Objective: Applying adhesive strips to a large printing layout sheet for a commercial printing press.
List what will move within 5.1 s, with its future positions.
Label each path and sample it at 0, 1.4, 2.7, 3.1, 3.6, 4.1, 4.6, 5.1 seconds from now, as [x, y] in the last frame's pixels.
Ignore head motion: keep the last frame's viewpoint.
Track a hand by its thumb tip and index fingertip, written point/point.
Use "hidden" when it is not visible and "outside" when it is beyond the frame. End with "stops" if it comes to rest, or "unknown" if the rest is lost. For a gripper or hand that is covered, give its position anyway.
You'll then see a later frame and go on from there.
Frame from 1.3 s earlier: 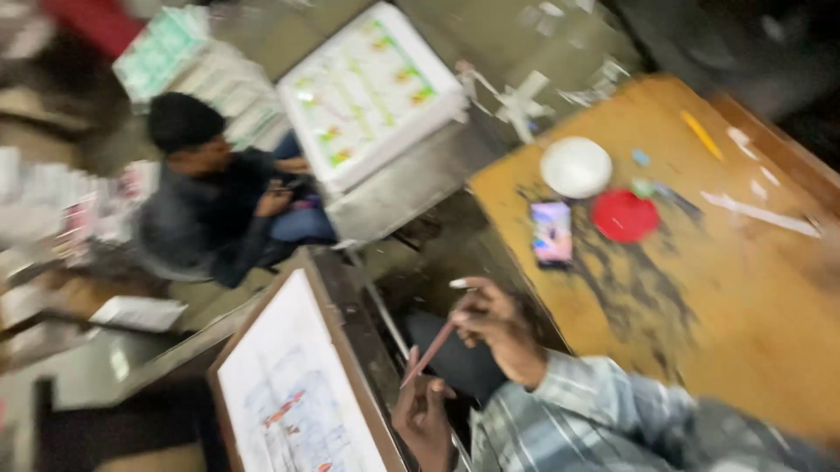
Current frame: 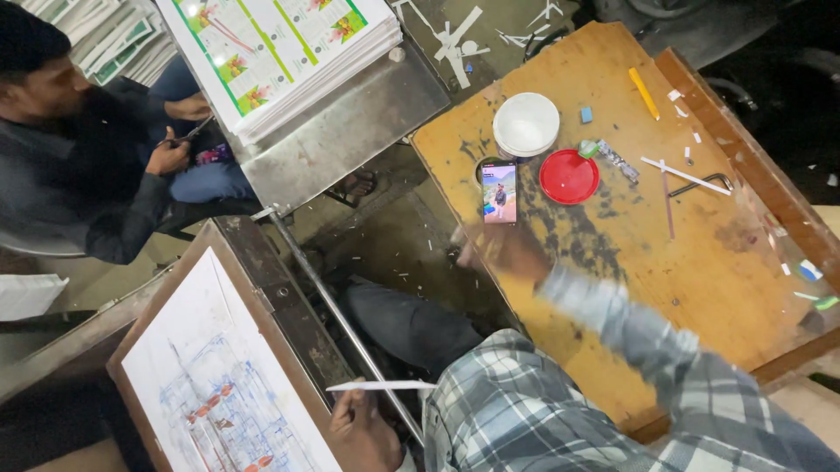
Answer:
tapered paper strip, white with reddish-brown side: [381, 385] [391, 404] [396, 401] [402, 381] [402, 389] [410, 397] [399, 407] [392, 411]
left hand: [358, 389]/[364, 383] [369, 404]/[375, 399] [373, 398]/[376, 393] [375, 376]/[382, 370] [361, 379]/[380, 369] [363, 381]/[387, 374] [361, 389]/[379, 379] [367, 381]/[379, 373]
right hand: [472, 256]/[469, 231] [540, 159]/[526, 150] [560, 162]/[539, 148] [474, 236]/[465, 218] [401, 387]/[382, 366] [404, 384]/[394, 375] [393, 407]/[387, 394] [403, 434]/[388, 437]

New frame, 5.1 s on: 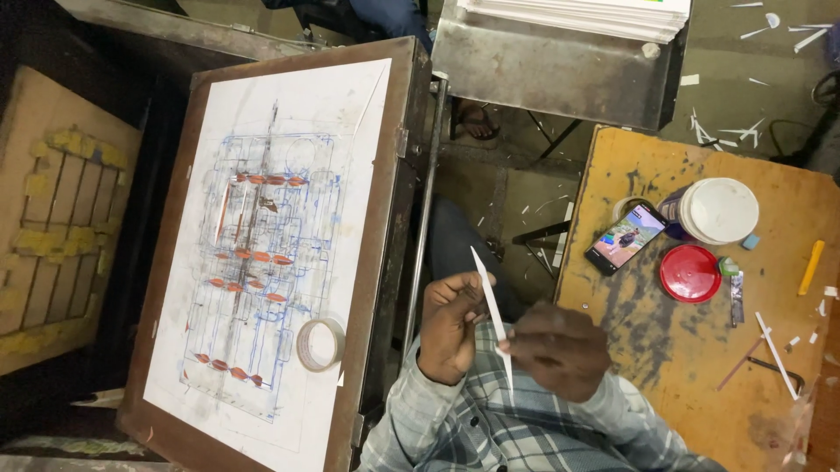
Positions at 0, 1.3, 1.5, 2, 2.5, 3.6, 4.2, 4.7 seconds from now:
tapered paper strip, white with reddish-brown side: [496, 321] [489, 321] [489, 324] [477, 322] [478, 327] [273, 225] [245, 206] [247, 204]
left hand: [479, 280]/[492, 283] [466, 296]/[486, 303] [471, 299]/[488, 307] [462, 292]/[480, 301] [467, 301]/[482, 306] [282, 265]/[298, 267] [243, 253]/[235, 251] [229, 250]/[236, 248]
right hand: [501, 346]/[503, 338] [494, 327]/[501, 303] [491, 322]/[493, 310] [489, 370]/[491, 366] [474, 320]/[477, 318] [284, 214]/[274, 181] [257, 186]/[252, 162] [266, 182]/[260, 158]

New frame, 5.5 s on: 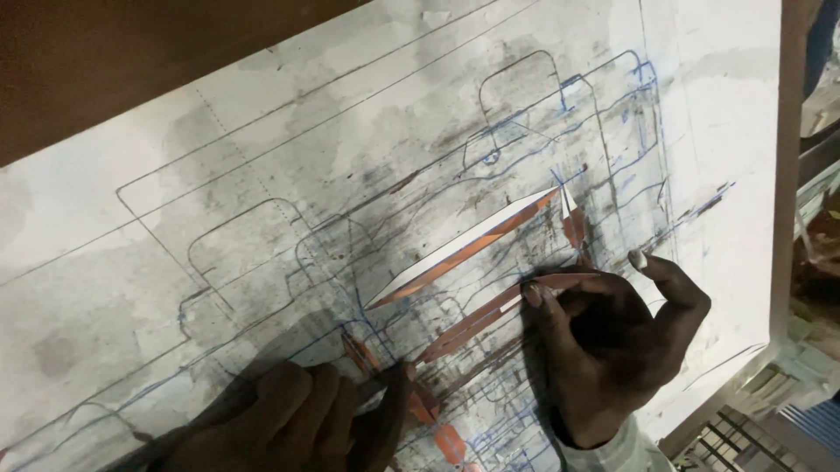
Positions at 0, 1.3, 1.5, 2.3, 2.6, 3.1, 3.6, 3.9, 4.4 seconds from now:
tapered paper strip, white with reddish-brown side: [499, 307] [484, 312] [487, 311] [476, 320] [483, 314] [478, 333] stops
tapered paper strip, white with reddish-brown side: [724, 366] [724, 366] [724, 366] [724, 366] [724, 366] [724, 366] [724, 366] [739, 430] outside
left hand: [377, 445]/[386, 378] [362, 439]/[378, 377] [368, 437]/[382, 370] [369, 446]/[385, 377] [362, 439]/[388, 372] [353, 434]/[373, 402] outside outside outside
right hand: [541, 287]/[636, 254] [574, 257]/[653, 226] [583, 263]/[662, 243] [466, 325]/[551, 274] [448, 338]/[564, 271] [608, 274]/[700, 260] [691, 453]/[756, 448] outside outside

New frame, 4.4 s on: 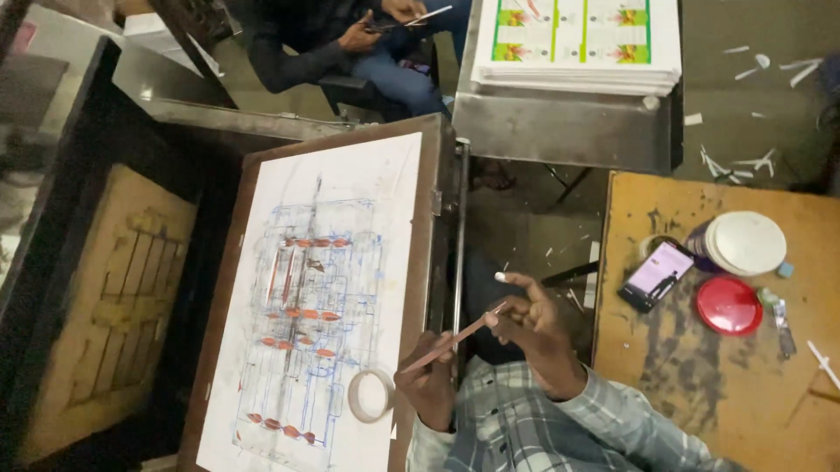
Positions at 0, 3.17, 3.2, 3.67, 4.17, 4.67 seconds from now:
tapered paper strip, white with reddish-brown side: [453, 340] [440, 345] [439, 345] [561, 347] [558, 358] [544, 364]
right hand: [494, 314]/[504, 277] [721, 253]/[715, 239] [707, 258]/[702, 245] [567, 340]/[575, 318] [555, 338]/[561, 325] [565, 398]/[576, 387]

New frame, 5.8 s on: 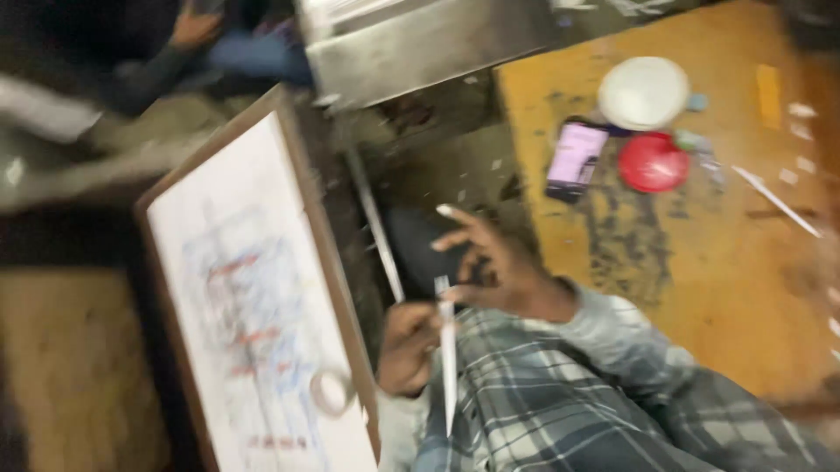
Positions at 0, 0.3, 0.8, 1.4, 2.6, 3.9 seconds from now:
tapered paper strip, white with reddish-brown side: [448, 354] [436, 297] [455, 355] [461, 369] [440, 382] [343, 369]
left hand: [441, 324]/[441, 336] [430, 310]/[450, 307] [408, 319]/[423, 318] [418, 324]/[444, 326] [407, 334]/[429, 336] [318, 364]/[327, 365]
right hand: [447, 303]/[444, 229] [470, 269]/[469, 217] [454, 337]/[446, 310] [481, 368]/[470, 377] [445, 341]/[434, 342] [358, 357]/[319, 315]

